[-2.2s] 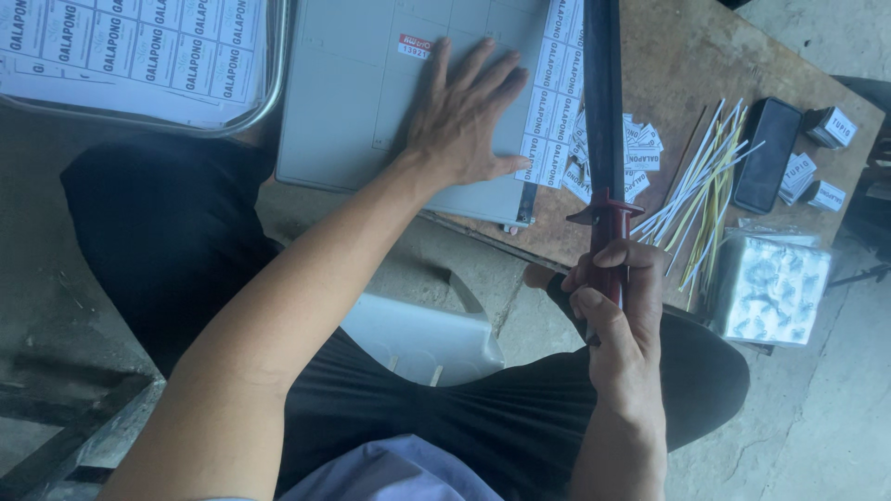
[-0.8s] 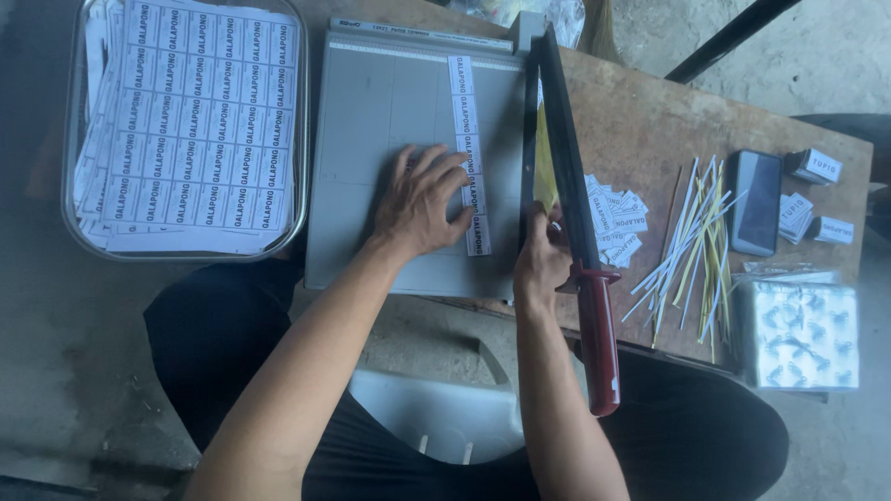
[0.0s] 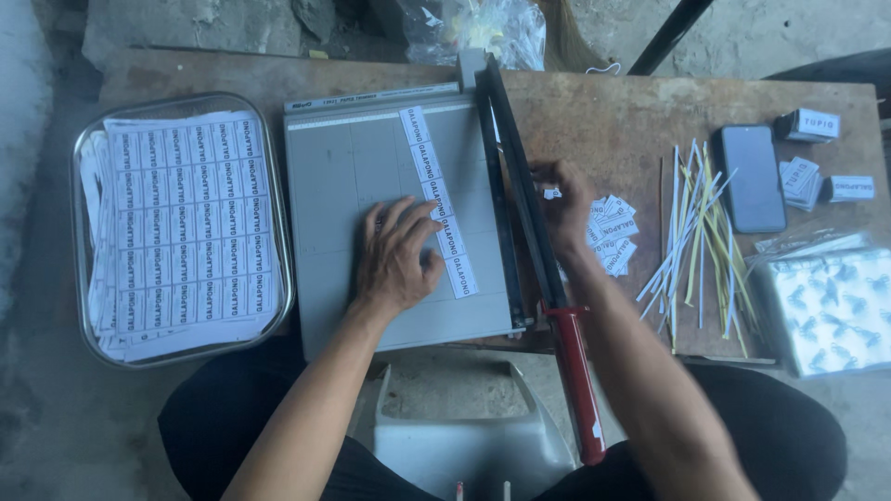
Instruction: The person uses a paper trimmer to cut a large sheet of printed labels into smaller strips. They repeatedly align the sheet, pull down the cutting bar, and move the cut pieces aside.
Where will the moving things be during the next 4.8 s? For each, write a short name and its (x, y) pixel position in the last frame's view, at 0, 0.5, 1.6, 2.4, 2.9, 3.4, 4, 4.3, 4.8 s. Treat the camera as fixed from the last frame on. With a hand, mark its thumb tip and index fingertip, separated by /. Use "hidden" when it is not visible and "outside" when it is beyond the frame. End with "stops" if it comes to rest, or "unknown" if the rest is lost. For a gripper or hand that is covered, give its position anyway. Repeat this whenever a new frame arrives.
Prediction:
trimmer cutting arm with red handle: (543, 257) (543, 257) (513, 305) (511, 300) (508, 294) (513, 300) (514, 296) (509, 294) (502, 299)
strip of printed labels: (439, 202) (422, 213) (424, 214) (405, 212) (416, 210) (456, 197) (451, 196) (437, 195) (437, 199)
left hand: (430, 253)/(437, 230) (430, 246)/(437, 221) (464, 217)/(457, 204) (464, 214)/(458, 201) (434, 215)/(430, 208) (469, 201)/(464, 195) (470, 197)/(464, 192) (467, 198)/(464, 192) (438, 203)/(435, 198)
right hand: (519, 180)/(534, 169) (478, 133)/(477, 99) (532, 419)/(520, 391) (525, 417)/(516, 392) (529, 419)/(524, 387) (525, 422)/(523, 393) (533, 422)/(524, 391) (530, 417)/(521, 384) (519, 426)/(514, 384)

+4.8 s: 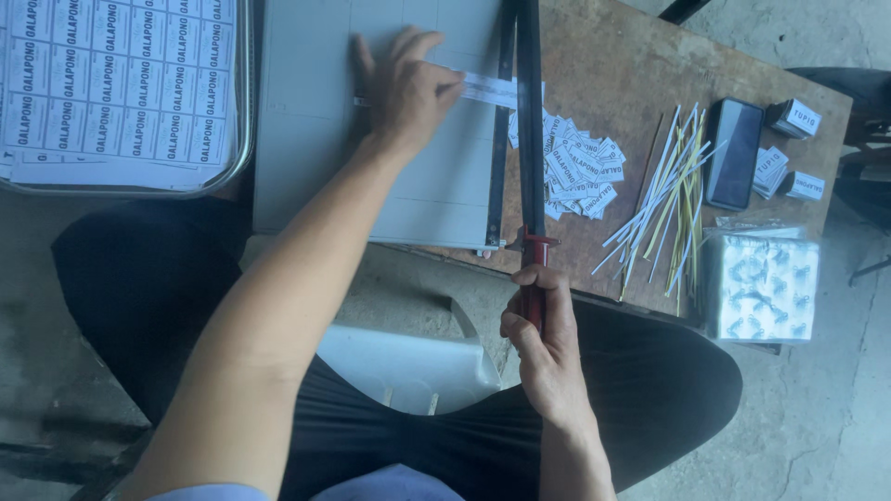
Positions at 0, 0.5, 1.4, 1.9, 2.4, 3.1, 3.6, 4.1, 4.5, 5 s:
trimmer cutting arm with red handle: (532, 192) (528, 194) (525, 198) (522, 196) (543, 189) (532, 190) (532, 193) (530, 194) (535, 193) (563, 183)
strip of printed labels: (459, 85) (495, 79) (498, 79) (484, 80) (477, 81) (511, 78) (513, 78) (512, 78) (510, 80) (506, 140)
left hand: (458, 89)/(458, 83) (493, 86)/(488, 83) (491, 83)/(488, 78) (492, 82)/(490, 77) (469, 80)/(472, 67) (496, 83)/(491, 78) (498, 81)/(495, 78) (497, 81)/(495, 76) (497, 84)/(493, 80) (488, 197)/(504, 143)
right hand: (511, 322)/(516, 282) (508, 322)/(514, 284) (508, 324)/(509, 289) (501, 318)/(503, 284) (521, 316)/(530, 278) (510, 324)/(515, 289) (512, 326)/(516, 288) (512, 329)/(516, 294) (547, 324)/(537, 291) (519, 160)/(525, 124)

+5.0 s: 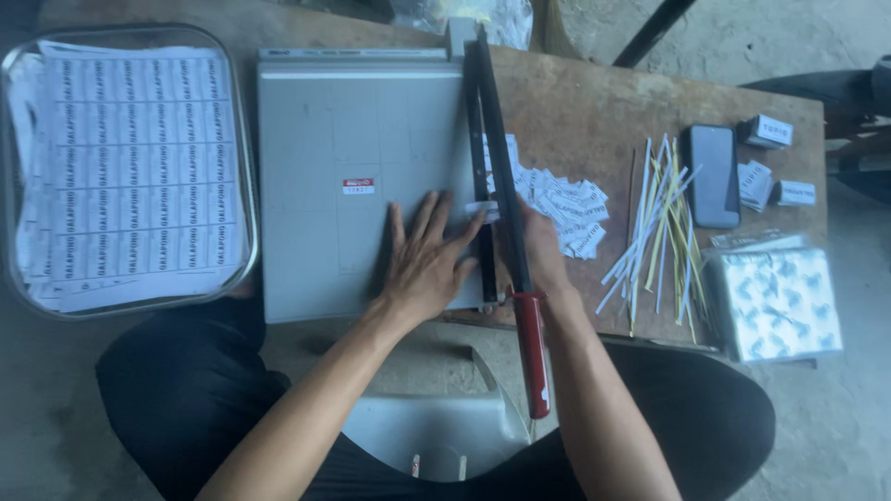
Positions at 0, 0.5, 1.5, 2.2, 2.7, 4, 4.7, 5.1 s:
trimmer cutting arm with red handle: (512, 237) (512, 237) (512, 237) (512, 237) (512, 237) (505, 245) (509, 258) (509, 259)
large sheet of printed labels: (139, 164) (139, 164) (167, 172) (247, 110) (400, 239) hidden (386, 187) (386, 189)
pile of small cut labels: (564, 209) (561, 234) (568, 241) (585, 239) (578, 227) stops
left hand: (474, 260)/(480, 213) (254, 242)/(221, 198) (261, 235)/(232, 179) (295, 222)/(296, 225) (342, 338)/(345, 329) unknown
right hand: (497, 225)/(498, 194) (518, 165)/(508, 143) (512, 176)/(505, 168) (533, 271)/(527, 236) (547, 292)/(555, 245) (505, 369)/(507, 368) (509, 382)/(511, 376) (510, 379)/(513, 377)

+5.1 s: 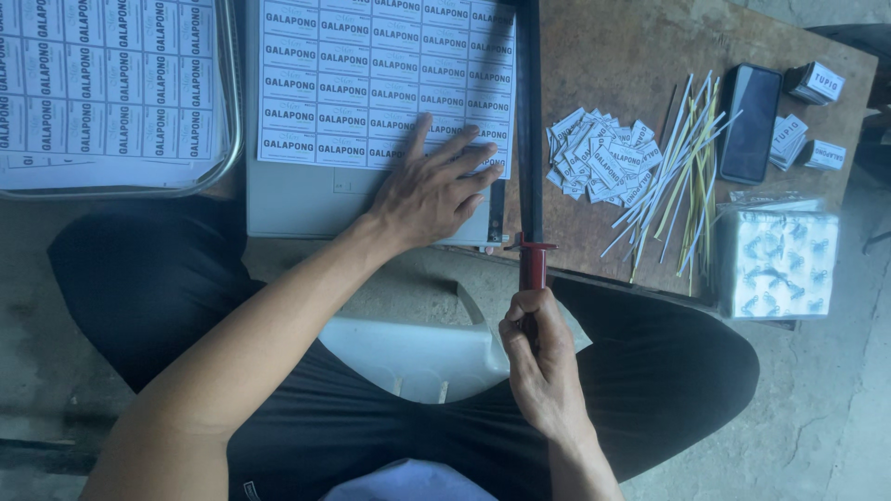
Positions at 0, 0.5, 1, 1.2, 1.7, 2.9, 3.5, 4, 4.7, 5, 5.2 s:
trimmer cutting arm with red handle: (532, 189) (526, 194) (561, 181) (561, 181) (561, 181) (564, 180) (570, 166) (567, 168) stops
large sheet of printed labels: (386, 81) (388, 83) (380, 96) (405, 97) (425, 126) (430, 114) (432, 113) (439, 105) (432, 91) stops
thin white paper offcut: hidden hidden (524, 108) (546, 110) (690, 128) (627, 173) stops
left hand: (481, 198)/(497, 173) (477, 197)/(494, 174) (461, 170)/(458, 142) (454, 166)/(432, 106) (468, 165)/(446, 137) (480, 152)/(494, 12) (482, 150)/(498, 15) (487, 141)/(501, 3) (483, 123)/outside (484, 122)/outside (484, 121)/outside
right hand: (508, 322)/(512, 320) (503, 326)/(504, 313) (578, 220)/(597, 188) (538, 145)/(561, 111) (666, 196)/(672, 157) (553, 327)/(550, 266) (559, 326)/(556, 279) (551, 331)/(559, 287) stops

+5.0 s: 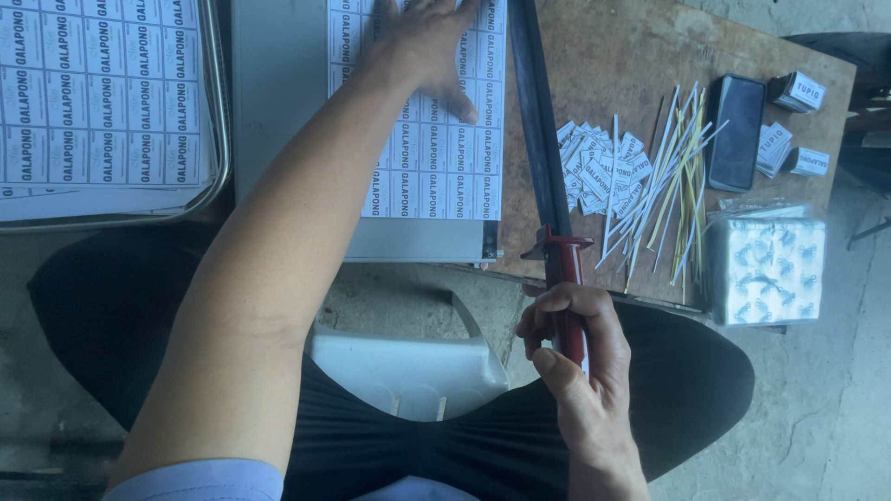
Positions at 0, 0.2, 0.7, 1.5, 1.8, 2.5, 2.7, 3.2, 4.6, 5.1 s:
trimmer cutting arm with red handle: (551, 189) (552, 191) (540, 198) (529, 207) (525, 211) (536, 192) (536, 192) (536, 192) (526, 206) (514, 209)
large sheet of printed labels: (415, 97) (415, 97) (414, 102) (416, 109) (419, 110) (378, 131) (377, 128) (369, 138) (369, 79) (371, 81)
left hand: (467, 130)/outside (467, 129)/(478, 1) (470, 225)/(484, 202) (468, 236)/(482, 211) (469, 236)/(481, 213) (421, 81)/(389, 11) (448, 68)/outside (473, 165)/(464, 39) (462, 192)/(481, 164) (458, 198)/(478, 176)
right hand: (538, 355)/(546, 308) (542, 353)/(547, 308) (530, 350)/(538, 309) (526, 349)/(530, 307) (509, 342)/(511, 314) (498, 158)/(511, 126) (514, 151)/(511, 147) (621, 240)/(647, 198) (512, 349)/(511, 308) (493, 334)/(490, 305)

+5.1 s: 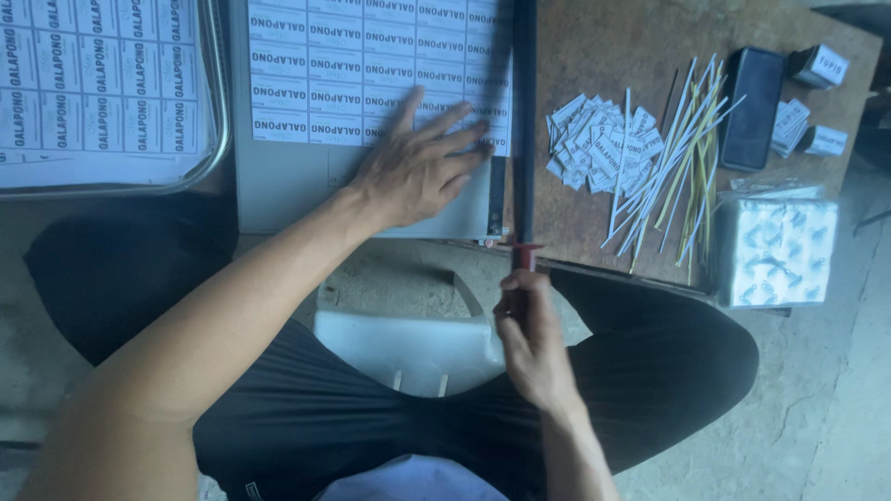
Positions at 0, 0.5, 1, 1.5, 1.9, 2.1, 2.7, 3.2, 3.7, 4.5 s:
trimmer cutting arm with red handle: (525, 189) (546, 152) (546, 152) (571, 162) (551, 163) (553, 166) (550, 166) (552, 169) (549, 168) (550, 176)
large sheet of printed labels: (380, 56) (376, 52) (396, 86) (444, 109) (416, 77) (417, 70) (417, 70) (419, 70) (418, 71) (423, 81)
left hand: (467, 178)/(488, 157) (458, 165)/(465, 134) (436, 151)/(414, 119) (521, 117)/outside (477, 119)/outside (475, 114)/outside (476, 114)/outside (480, 113)/outside (484, 109)/outside (468, 216)/(491, 197)
right hand: (500, 316)/(498, 286) (583, 198)/(598, 166) (648, 110)/(648, 92) (584, 337)/(593, 238) (526, 340)/(534, 290) (531, 344)/(537, 293) (538, 340)/(539, 293) (537, 342)/(538, 294) (535, 342)/(536, 293) (535, 335)/(537, 288)

